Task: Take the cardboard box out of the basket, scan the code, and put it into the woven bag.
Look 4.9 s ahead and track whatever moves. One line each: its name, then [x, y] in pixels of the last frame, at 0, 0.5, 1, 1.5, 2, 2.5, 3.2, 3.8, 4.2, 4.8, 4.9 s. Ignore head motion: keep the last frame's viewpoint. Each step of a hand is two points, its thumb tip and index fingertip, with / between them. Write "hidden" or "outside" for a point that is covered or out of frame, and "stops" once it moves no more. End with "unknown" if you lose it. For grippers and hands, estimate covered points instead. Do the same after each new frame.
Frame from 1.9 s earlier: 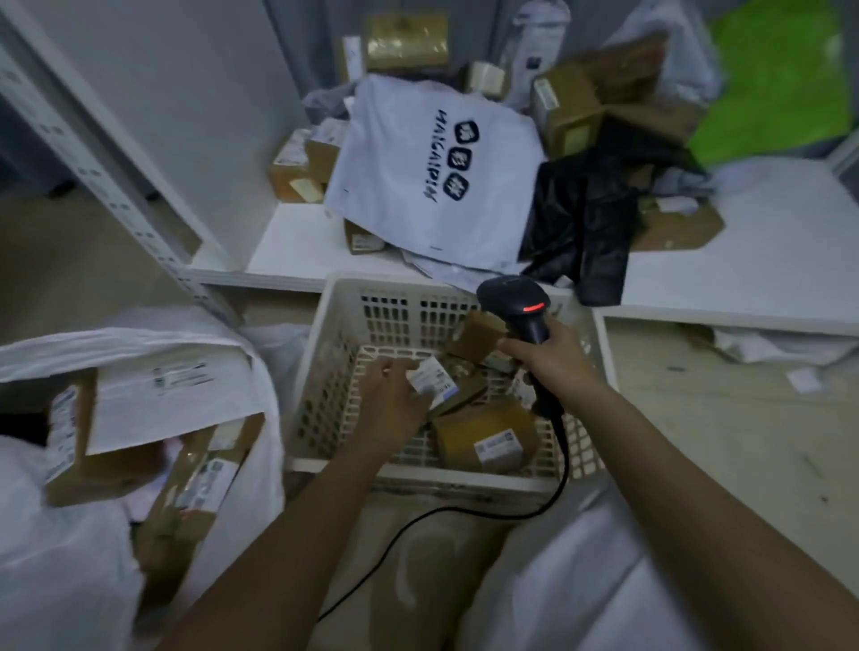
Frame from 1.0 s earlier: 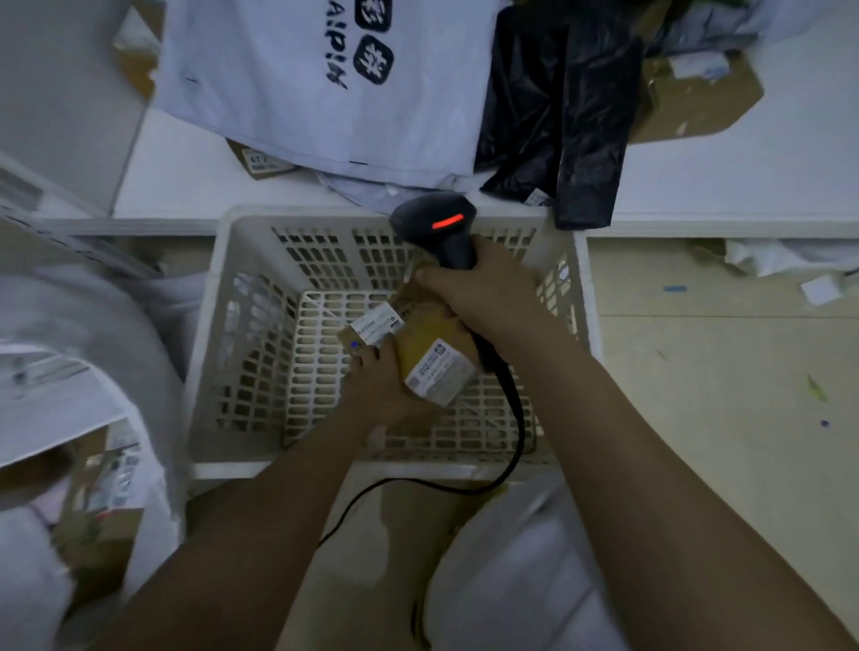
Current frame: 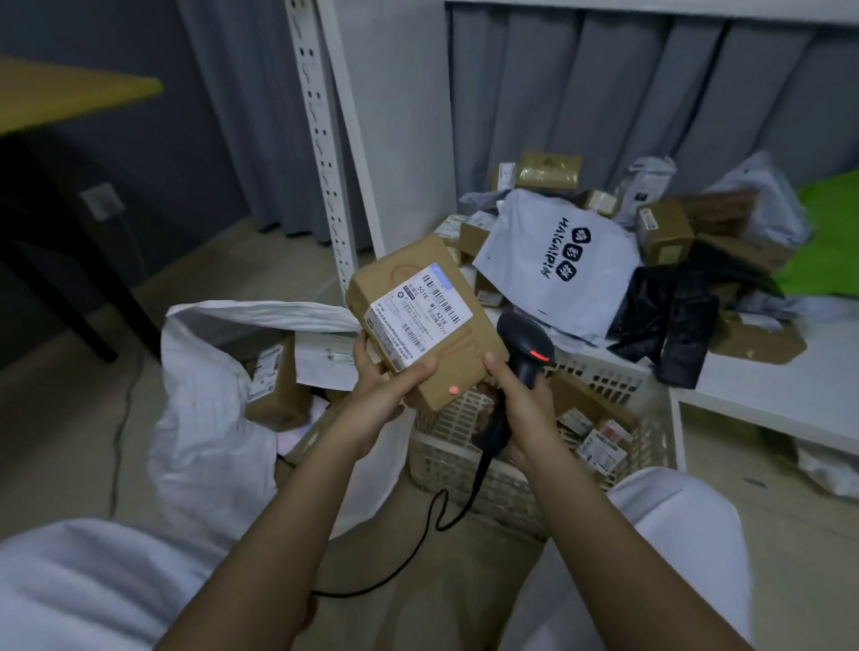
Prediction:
black barcode scanner: [521, 360] [489, 348] [486, 344] [477, 309] [391, 359] [376, 371] [402, 366] [423, 334] [420, 343] [329, 328] [310, 323]
cardboard box with yellow tape: [427, 322] [380, 307] [372, 317] [373, 349] [290, 325] [277, 327] [261, 418] [337, 376] [340, 373] [316, 378] [316, 378]
white woven bag: [268, 416] [268, 416] [268, 416] [268, 416] [268, 416] [268, 416] [268, 416] [268, 416] [268, 416] [313, 432] [320, 432]
left hand: [432, 351]/[373, 320] [394, 335]/[277, 261] [333, 295]/[289, 281] [330, 374]/[315, 336] [288, 360]/[217, 327] [270, 359]/[200, 323] [253, 439]/[184, 397] [340, 384]/[286, 349] [329, 364]/[296, 350] [265, 448]/[248, 446] [272, 441]/[251, 443]
right hand: [483, 357]/[493, 350] [444, 349]/[459, 334] [436, 351]/[451, 338] [435, 337]/[457, 315] [359, 382]/[376, 352] [343, 398]/[375, 405] [380, 384]/[394, 388] [403, 354]/[417, 347] [406, 369]/[416, 363] [318, 352]/[332, 346] [301, 350]/[310, 341]

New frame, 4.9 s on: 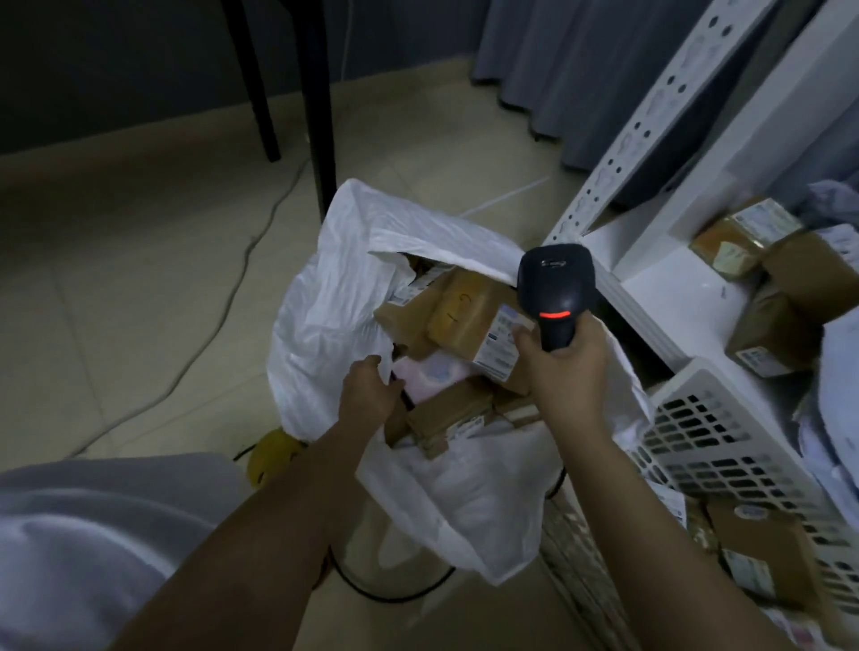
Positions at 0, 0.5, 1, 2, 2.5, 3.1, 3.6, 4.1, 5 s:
black barcode scanner: [556, 298] [491, 291] [489, 292] [541, 318] [813, 486] outside outside outside outside
flat plain cardboard box: [765, 553] [765, 553] [765, 553] [765, 553] [765, 553] [765, 553] [765, 553] [777, 555] outside
white woven bag: [443, 383] [443, 375] [435, 376] [435, 368] [448, 422] [471, 415] stops
left hand: [400, 381]/[376, 363] [384, 376]/[381, 380] [317, 316]/[331, 334] [251, 276]/[192, 209] [506, 404]/[486, 316] outside/[831, 589] [827, 596]/[798, 568] [789, 554]/[769, 541] outside
right hand: [518, 326]/[541, 325] [465, 310]/[482, 312] [455, 313]/[471, 326] [500, 336]/[520, 342] [747, 485]/[743, 478] outside outside outside outside

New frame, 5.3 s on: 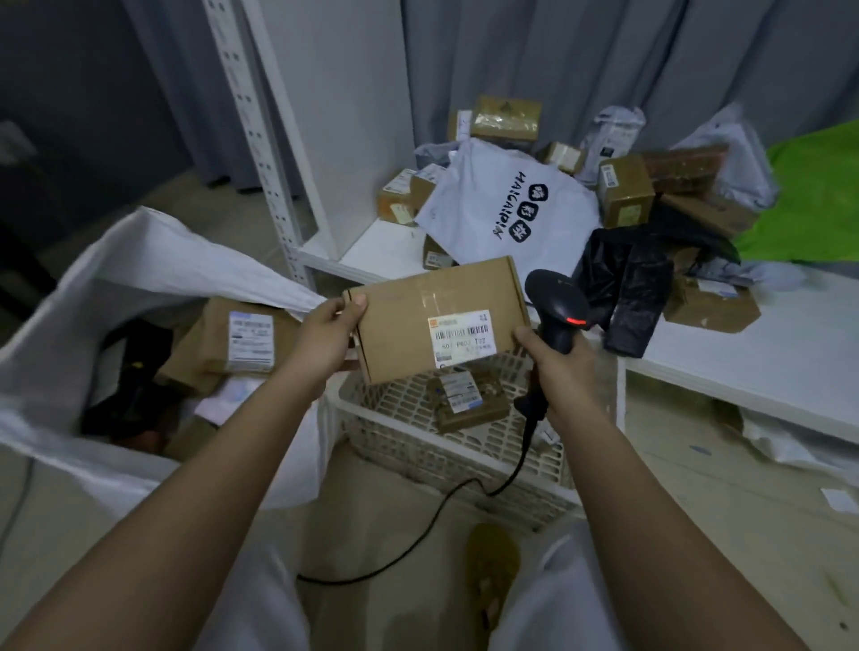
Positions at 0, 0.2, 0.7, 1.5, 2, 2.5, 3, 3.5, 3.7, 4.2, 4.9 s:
black barcode scanner: [557, 315] [499, 304] [457, 307] [373, 335] [375, 335] [350, 338] [311, 334] [449, 319] [541, 325] [539, 345] [522, 351]
flat plain cardboard box: [438, 319] [390, 322] [354, 318] [304, 320] [307, 313] [274, 315] [152, 338] [149, 353] stops
printed cardboard box with blue dot: [467, 397] [467, 397] [467, 397] [467, 397] [467, 397] [467, 397] [467, 397] [467, 397] [467, 397] [476, 392] [463, 367]
left hand: [358, 291]/[364, 302] [293, 290]/[278, 288] [296, 307]/[263, 278] [242, 342]/[228, 318] [254, 336]/[237, 311] [218, 341]/[193, 317] [128, 381]/[86, 339] [305, 341]/[310, 317] [413, 363]/[411, 344] [476, 423]/[450, 369] [463, 401]/[442, 338]
right hand: [520, 326]/[539, 322] [456, 320]/[482, 309] [412, 311]/[424, 318] [358, 358]/[364, 349] [348, 369]/[371, 373] [325, 372]/[344, 379] [288, 360]/[302, 367] [426, 346]/[435, 353] [512, 350]/[522, 355] [522, 365]/[531, 369] [507, 367]/[513, 371]

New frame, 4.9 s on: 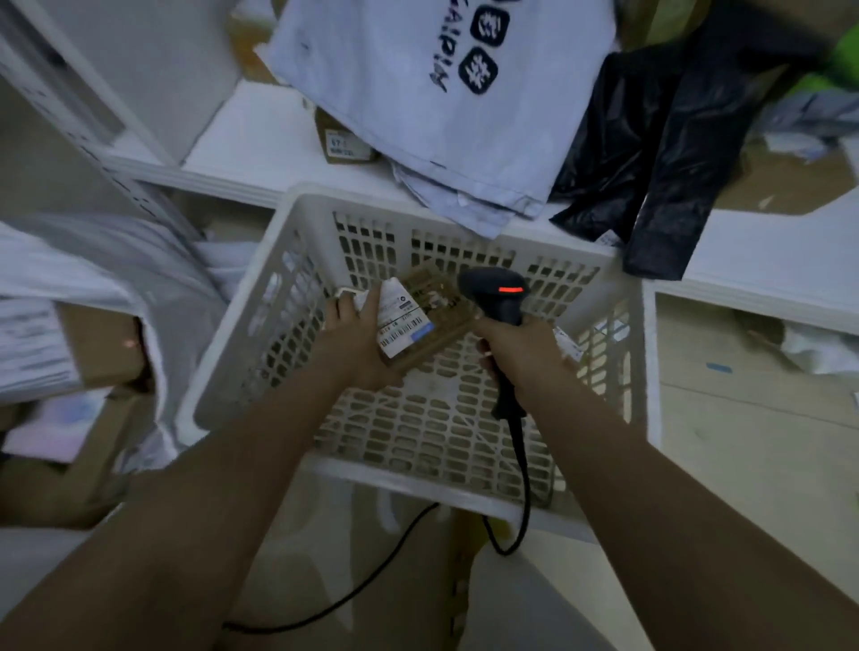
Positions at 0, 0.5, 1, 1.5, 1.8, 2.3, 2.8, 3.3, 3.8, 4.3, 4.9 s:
black barcode scanner: [497, 298] [408, 288] [321, 317] [82, 482] [121, 472] [69, 454] outside outside [14, 393] [491, 319] [684, 310]
printed cardboard box with blue dot: [409, 319] [51, 389] outside outside outside outside outside outside outside outside outside
small box with red-printed tape: [566, 349] [566, 349] [566, 349] [566, 349] [566, 349] [566, 349] [566, 349] [566, 349] [566, 349] [556, 354] [543, 359]
left hand: [414, 377]/[371, 280] [137, 526]/outside outside outside outside outside outside outside outside [202, 366]/[225, 333] [570, 388]/[531, 327]
right hand: [473, 327]/[483, 332] [259, 290]/[342, 279] [195, 338]/[240, 340] [20, 600]/[91, 546] [86, 565]/[139, 549] [31, 545]/[104, 540] outside outside [6, 445]/[26, 458] [447, 367]/[470, 375] [631, 333]/[655, 342]

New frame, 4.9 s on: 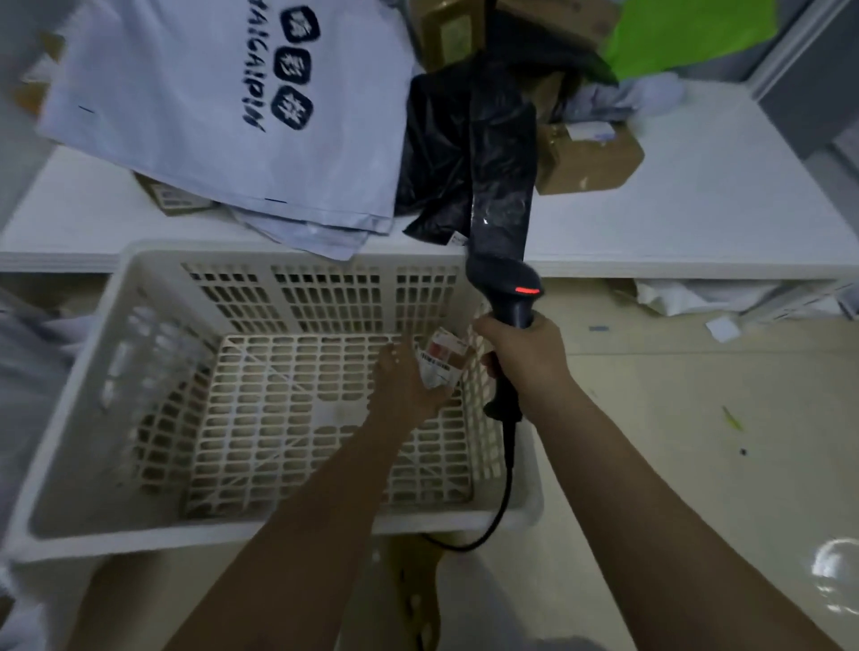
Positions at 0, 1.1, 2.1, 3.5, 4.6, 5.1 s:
black barcode scanner: [507, 295] outside outside outside outside outside
small box with red-printed tape: [442, 360] outside outside outside outside outside
right hand: [472, 325]/[490, 329] outside outside outside outside outside

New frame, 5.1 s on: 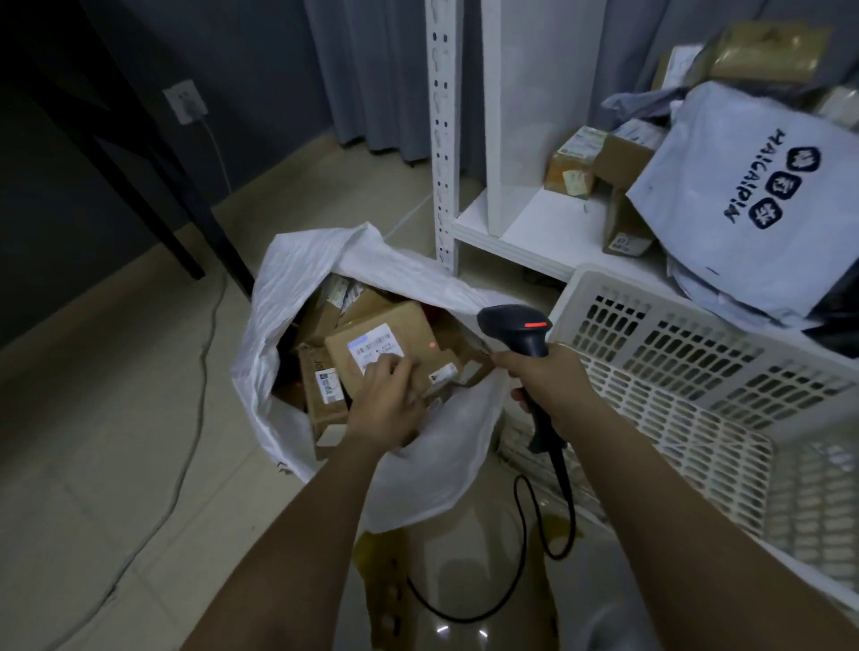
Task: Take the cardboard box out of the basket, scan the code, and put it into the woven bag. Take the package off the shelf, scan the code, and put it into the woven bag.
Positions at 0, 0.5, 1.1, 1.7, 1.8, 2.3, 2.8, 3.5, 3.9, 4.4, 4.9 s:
black barcode scanner: [521, 334] [497, 303] [518, 247] [538, 259] [554, 259] outside outside [830, 330] outside outside outside
small box with red-printed tape: [432, 376] [365, 323] [406, 324] [395, 297] [393, 307] stops
white woven bag: [369, 376] [376, 374] [366, 356] [372, 364] [358, 358] stops
white plastic basket: [691, 430] [691, 430] [691, 430] [691, 430] [691, 430] [691, 430] [708, 449] [706, 429] outside outside outside
left hand: [421, 396]/[414, 362] [363, 339]/[337, 309] [389, 333]/[367, 306] [418, 315]/[429, 300] [419, 317]/[431, 309] [692, 334]/[689, 299] [668, 354]/[649, 331] [565, 347]/[556, 341] [753, 423]/[750, 428] [844, 346]/[855, 335] [778, 266]/[809, 248]
right hand: [496, 357]/[508, 356] [475, 332]/[488, 336] [490, 271]/[503, 270] [506, 281]/[516, 282] [520, 284]/[530, 285] outside outside [778, 344]/[787, 345] outside outside outside

